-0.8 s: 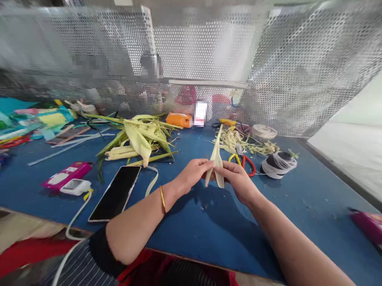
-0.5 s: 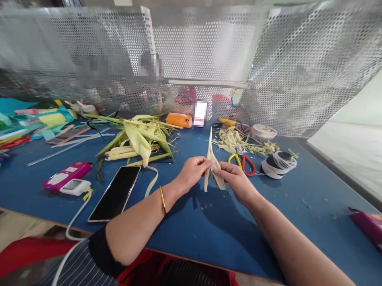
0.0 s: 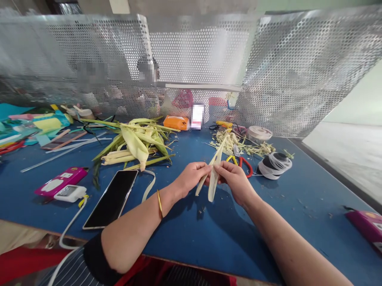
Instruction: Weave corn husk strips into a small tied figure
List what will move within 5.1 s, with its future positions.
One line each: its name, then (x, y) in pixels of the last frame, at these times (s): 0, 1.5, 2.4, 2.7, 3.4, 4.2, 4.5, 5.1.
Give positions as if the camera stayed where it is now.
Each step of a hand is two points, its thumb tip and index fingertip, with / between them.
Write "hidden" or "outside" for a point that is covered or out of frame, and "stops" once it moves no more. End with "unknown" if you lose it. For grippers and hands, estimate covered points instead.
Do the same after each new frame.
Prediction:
wider pale corn husk strip: (215, 168) (222, 192) (213, 177) (212, 175) (218, 179) (268, 151) (257, 151) (227, 165)
narrower pale corn husk strip: (201, 186) (186, 190) (193, 167) (195, 159) stops
left hand: (219, 164)/(211, 175) (203, 156)/(201, 165) (206, 155)/(206, 162) (212, 166)/(212, 169) (211, 170)/(213, 173) (202, 178)/(204, 182) (209, 173)/(210, 178) (226, 176)/(224, 180)
right hand: (213, 164)/(215, 173) (214, 184)/(211, 189) (209, 171)/(212, 178) (209, 169)/(211, 176) (217, 165)/(220, 173) (273, 144)/(271, 152) (259, 144)/(259, 152) (229, 153)/(228, 162)

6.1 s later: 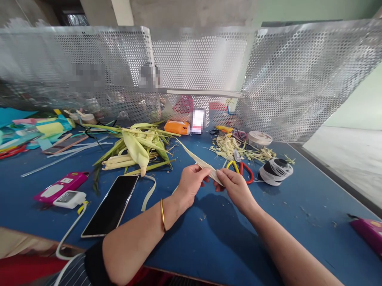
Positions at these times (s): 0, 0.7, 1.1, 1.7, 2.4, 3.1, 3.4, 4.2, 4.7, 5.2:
wider pale corn husk strip: (206, 167) (207, 169) (204, 166) (204, 162) (204, 161) (207, 161) (209, 163) (205, 163) (215, 166) (212, 172)
left hand: (212, 169)/(212, 174) (212, 170)/(213, 175) (210, 167)/(211, 172) (209, 160)/(205, 170) (213, 172)/(214, 175) (217, 172)/(215, 177) (218, 176)/(215, 180) (216, 174)/(212, 178) (218, 185)/(216, 191) (212, 167)/(212, 170)
right hand: (214, 170)/(215, 182) (219, 169)/(221, 180) (214, 173)/(218, 178) (214, 172)/(217, 178) (211, 173)/(216, 181) (217, 173)/(219, 177) (225, 166)/(226, 170) (232, 162)/(236, 171) (214, 174)/(218, 175) (210, 178)/(215, 182)

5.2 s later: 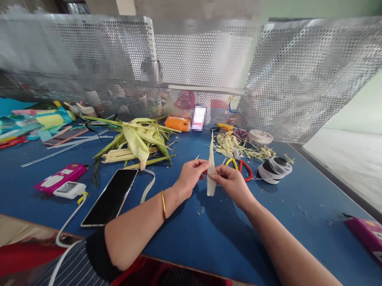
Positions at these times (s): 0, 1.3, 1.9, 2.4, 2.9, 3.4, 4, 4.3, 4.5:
wider pale corn husk strip: (211, 168) (206, 166) (197, 160) (204, 159) (204, 163) (204, 166) (204, 160) (202, 163) (202, 154)
thin husk sliver: hidden (211, 175) (230, 176) hidden hidden hidden hidden hidden hidden
left hand: (211, 163)/(211, 166) (210, 165)/(207, 171) (201, 158)/(199, 163) (213, 163)/(211, 169) (203, 155)/(199, 160) (207, 159)/(203, 164) (194, 146)/(194, 152) (189, 147)/(192, 151) (182, 145)/(186, 147)
right hand: (209, 174)/(213, 178) (212, 169)/(215, 174) (234, 162)/(235, 167) (204, 173)/(207, 184) (216, 173)/(217, 180) (211, 173)/(213, 185) (215, 165)/(226, 181) (210, 171)/(215, 185) (217, 166)/(217, 178)

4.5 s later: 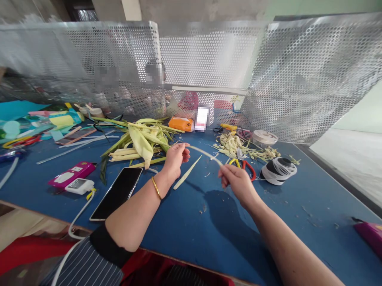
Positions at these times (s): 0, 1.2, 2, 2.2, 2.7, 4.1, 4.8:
wider pale corn husk strip: (205, 153) (208, 160) (199, 152) (197, 151) (205, 152) (213, 161) (201, 150)
narrower pale corn husk strip: (187, 173) (200, 153) (192, 150) (191, 149) (199, 151) (211, 158) (199, 146)
scissors with red and yellow handles: (242, 166) (242, 166) (242, 166) (242, 166) (242, 166) (240, 162) (226, 168)
left hand: (185, 145)/(189, 147) (207, 157)/(204, 160) (209, 158)/(209, 164) (209, 160)/(208, 166) (210, 157)/(205, 168) (213, 160)/(211, 167) (200, 148)/(199, 157)
right hand: (219, 165)/(220, 178) (208, 172)/(207, 180) (215, 165)/(215, 180) (216, 165)/(216, 173) (213, 172)/(217, 181) (241, 169)/(245, 165) (217, 172)/(220, 160)

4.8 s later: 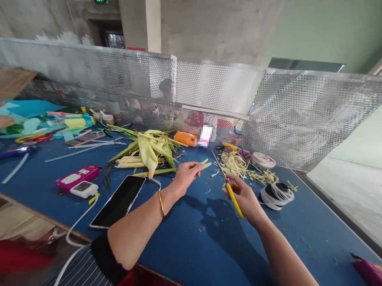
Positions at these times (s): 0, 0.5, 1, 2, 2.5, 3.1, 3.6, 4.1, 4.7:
wider pale corn husk strip: (205, 166) (207, 167) (207, 167) (208, 206) (189, 184) (192, 214) stops
narrower pale corn husk strip: (204, 162) (205, 163) (205, 164) (182, 175) (184, 183) (183, 216) stops
scissors with red and yellow handles: (229, 186) (226, 191) (226, 191) (230, 191) (218, 203) stops
left hand: (205, 164)/(203, 172) (208, 165)/(206, 171) (207, 166)/(207, 172) (202, 202)/(206, 208) (198, 228)/(205, 223) (225, 207)/(222, 208) (223, 204)/(223, 209) (227, 207)/(225, 209) (172, 144)/(174, 146)
right hand: (220, 189)/(222, 178) (217, 193)/(217, 180) (217, 192)/(214, 184) (229, 193)/(231, 187) (222, 197)/(225, 198) (200, 158)/(199, 163) (227, 158)/(218, 169) (225, 171)/(228, 176) (212, 198)/(213, 197)

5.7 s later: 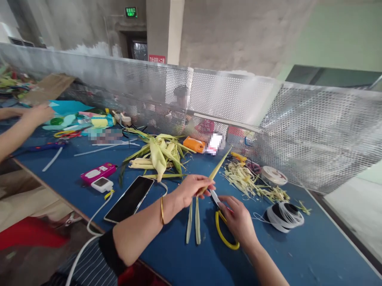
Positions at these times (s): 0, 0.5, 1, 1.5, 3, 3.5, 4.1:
large pale green corn husk: (158, 156) (158, 156) (158, 156) (156, 150) (230, 192) (225, 184) (230, 184)
narrow green husk leaf: (216, 169) (227, 197) (214, 171) hidden hidden hidden hidden
left hand: (215, 180)/(214, 185) (227, 204)/(227, 211) (209, 182)/(210, 185) (167, 168)/(162, 160) (219, 188)/(221, 199) (218, 186)/(218, 195) (216, 196)/(219, 195)
right hand: (219, 202)/(216, 201) (230, 196)/(228, 196) (225, 196)/(223, 198) (218, 203)/(217, 208) (241, 192)/(237, 198) (225, 196)/(223, 202) (227, 198)/(229, 204)

